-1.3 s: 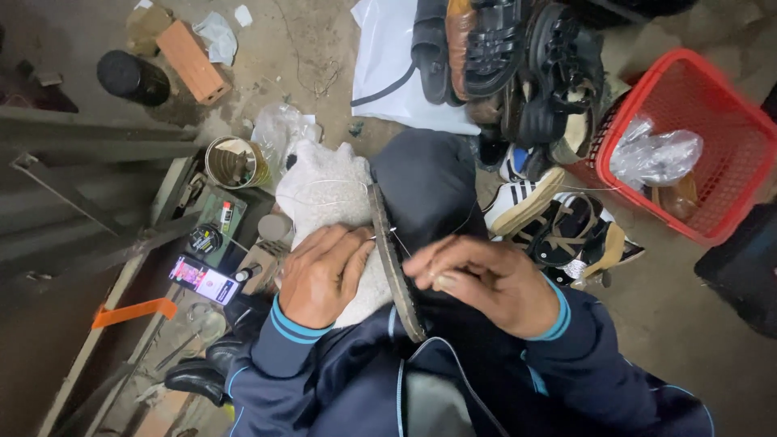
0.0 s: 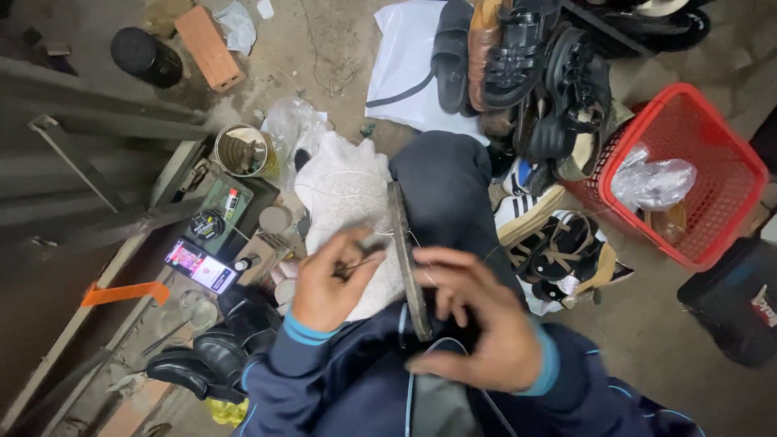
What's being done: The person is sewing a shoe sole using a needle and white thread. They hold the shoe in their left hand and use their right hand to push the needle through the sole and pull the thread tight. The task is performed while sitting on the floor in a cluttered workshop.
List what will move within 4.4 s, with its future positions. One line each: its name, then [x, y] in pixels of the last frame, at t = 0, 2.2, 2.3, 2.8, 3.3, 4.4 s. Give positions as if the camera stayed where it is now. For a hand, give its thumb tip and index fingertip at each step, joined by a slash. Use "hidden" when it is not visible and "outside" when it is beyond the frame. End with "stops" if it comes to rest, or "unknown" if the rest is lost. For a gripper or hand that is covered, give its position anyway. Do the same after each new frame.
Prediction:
gray stitched shoe sole: [407, 261] [440, 233] [437, 236] [430, 244] [430, 252] [442, 241]
sewing awl needle: [354, 266] [48, 407] [82, 345] [396, 293] [411, 303] [451, 309]
white thread: [386, 235] [273, 252] [304, 240] [411, 247] [453, 248] [391, 272]
left hand: [380, 257]/[370, 236] outside/[1, 353] [106, 312]/[54, 310] [391, 290]/[407, 257] [416, 275]/[415, 244] [448, 283]/[449, 254]
right hand: [411, 365]/[416, 278] [470, 247]/[499, 264] [463, 251]/[494, 268] [444, 313]/[479, 293] [483, 312]/[469, 245] [467, 281]/[482, 283]

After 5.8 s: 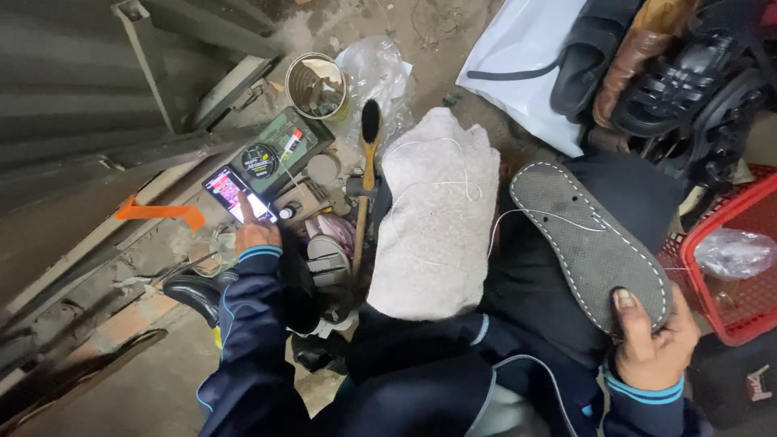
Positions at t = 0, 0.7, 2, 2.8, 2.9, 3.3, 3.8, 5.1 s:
gray stitched shoe sole: [590, 246] [590, 244] [596, 275] [621, 294] [599, 290] [561, 282] [539, 288] [533, 292]
sewing awl needle: hidden hidden [621, 284] [573, 273] [563, 272] [554, 255] [522, 257] [515, 262]
white thread: [552, 217] [552, 217] [552, 217] [552, 217] [552, 217] [552, 217] [552, 217] [553, 266]
left hand: [263, 222]/[234, 191] [274, 223]/[257, 205] [580, 312]/[611, 292] [525, 290]/[572, 275] [515, 284]/[560, 272] [513, 260]/[549, 255] [525, 263]/[512, 258] [524, 274]/[503, 266]
right hand: [625, 298]/[634, 286] [625, 293]/[634, 273] [634, 309]/[627, 282] [609, 334]/[638, 294] [584, 335]/[614, 297] [541, 334]/[582, 289] [564, 278]/[586, 243] [582, 285]/[590, 246]

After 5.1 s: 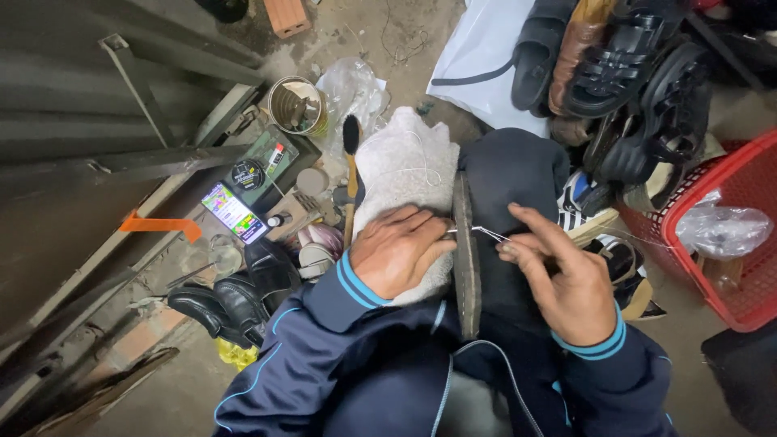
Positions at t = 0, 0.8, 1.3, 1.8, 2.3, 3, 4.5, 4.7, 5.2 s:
gray stitched shoe sole: [466, 255] [458, 255] [486, 247] [498, 242] [498, 243] [502, 244] [461, 246] stops
sewing awl needle: [452, 231] [426, 252] [444, 251] [453, 267] [452, 262] [450, 232] [423, 252] [410, 258] [429, 268]
white thread: [489, 233] [482, 271] [463, 232] [474, 233] [473, 234] [484, 226] [523, 250] [523, 248] [446, 249]
left hand: [458, 240]/[443, 237] [437, 236]/[438, 233] [455, 241]/[457, 235] [475, 272]/[478, 267] [468, 265]/[457, 262] [451, 222]/[449, 214] [432, 236]/[440, 192] [420, 247]/[432, 240] [437, 258]/[448, 251]
right hand: [513, 247]/[513, 207] [522, 310]/[499, 314] [494, 289]/[510, 234] [526, 272]/[521, 233] [529, 271]/[520, 250] [539, 264]/[542, 283] [631, 271]/[592, 298] [759, 308]/[690, 348] [457, 331]/[490, 240]

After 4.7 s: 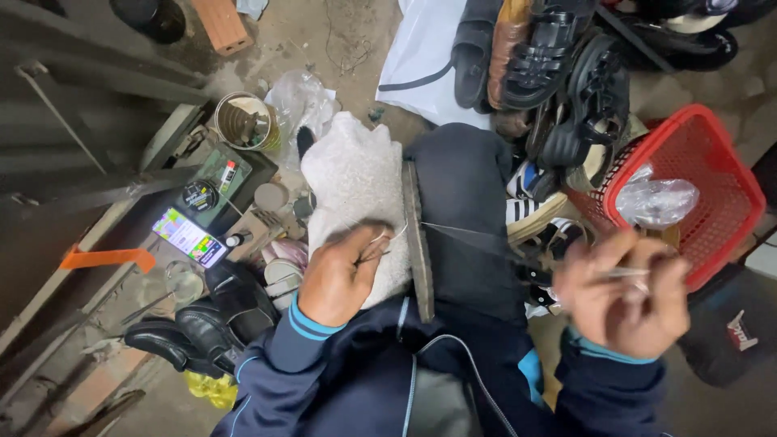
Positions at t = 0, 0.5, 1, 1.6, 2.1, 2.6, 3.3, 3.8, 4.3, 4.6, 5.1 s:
gray stitched shoe sole: [418, 239] [420, 236] [441, 235] [472, 229] [473, 229] [459, 231] [422, 241] [422, 242] [417, 243] stops
sewing awl needle: [370, 257] [390, 265] [427, 270] [459, 234] [471, 230] [441, 226] [407, 220] [410, 220] [395, 229] [312, 245] [343, 256]
white thread: [467, 231] [400, 242] [396, 232] [439, 189] [439, 189] [439, 189] [492, 204] [465, 213] [451, 219] [428, 224] [406, 233]
left hand: [380, 245]/[390, 237] [396, 254]/[407, 246] [435, 244]/[439, 245] [445, 267]/[450, 224] [450, 255]/[471, 236] [407, 246]/[436, 237] [391, 229]/[401, 221] [404, 225]/[405, 227] [408, 235]/[400, 233] [340, 254]/[301, 258] [374, 248]/[365, 240]
right hand: [676, 259]/[627, 305] [424, 323]/[446, 231] [445, 306]/[469, 250] [510, 254]/[507, 245] [504, 256]/[512, 236] [469, 268]/[479, 244] [490, 209]/[512, 184] [457, 231]/[442, 224] [446, 232]/[446, 197] [449, 233]/[438, 216] [446, 329]/[454, 315]

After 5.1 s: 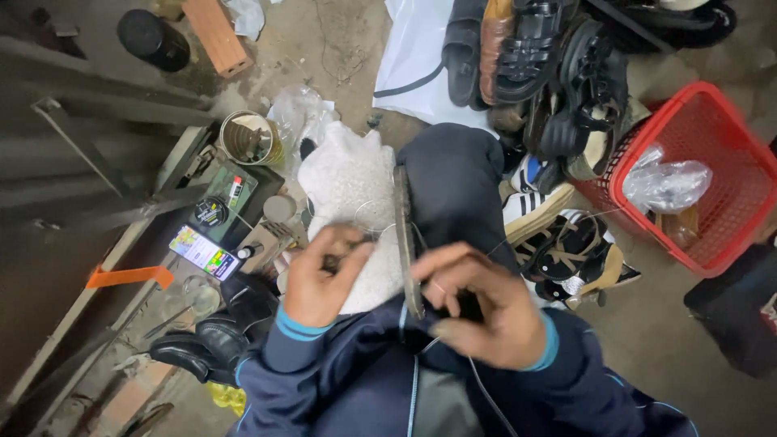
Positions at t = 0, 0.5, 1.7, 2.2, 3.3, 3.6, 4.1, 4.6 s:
gray stitched shoe sole: [407, 243] [436, 229] [435, 228] [405, 246] [471, 225] [506, 241] [476, 347] [516, 324]
sewing awl needle: [340, 259] [384, 290] [250, 296] [245, 276] [410, 293] [322, 286] [350, 339] [340, 335]
white thread: [386, 229] [410, 246] [306, 243] [450, 232] [453, 237] [421, 245] [429, 325] [440, 317]
left hand: [369, 249]/[360, 242] [405, 278]/[399, 293] [243, 272]/[272, 239] [267, 262]/[259, 237] [426, 262]/[433, 254] [337, 283]/[321, 260] [364, 333]/[338, 287] [365, 348]/[371, 340]
right hand: [433, 321]/[441, 307] [459, 259]/[459, 237] [434, 272]/[476, 279] [642, 248]/[613, 272] [493, 256]/[499, 243] [551, 266]/[544, 263] [544, 376]/[527, 366] [567, 378]/[566, 336]

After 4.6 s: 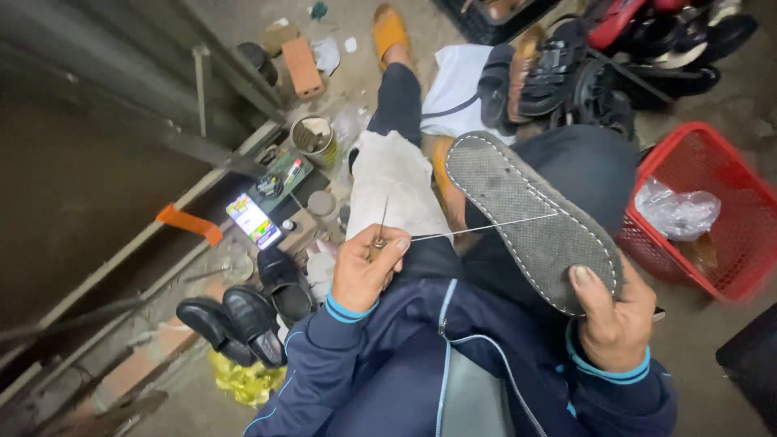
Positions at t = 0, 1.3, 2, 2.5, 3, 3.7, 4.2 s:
gray stitched shoe sole: [534, 223] [453, 162] [456, 162] [456, 163] [458, 161] [450, 149] [443, 140]
sewing awl needle: [381, 228] [371, 175] [456, 145] [456, 145] [457, 148] [434, 152] [426, 145]
white thread: [467, 229] [413, 165] stops
left hand: [402, 239]/[405, 243] [365, 181]/[368, 183] [443, 161]/[455, 148] [443, 159]/[454, 148] [443, 164]/[454, 153] [413, 164]/[432, 151] [415, 152]/[430, 143]
right hand: [579, 269]/[579, 240] [473, 172]/[479, 171] [482, 171]/[480, 167] [483, 174]/[482, 168] [482, 172]/[482, 165] [449, 182]/[456, 156] [428, 178]/[447, 148]

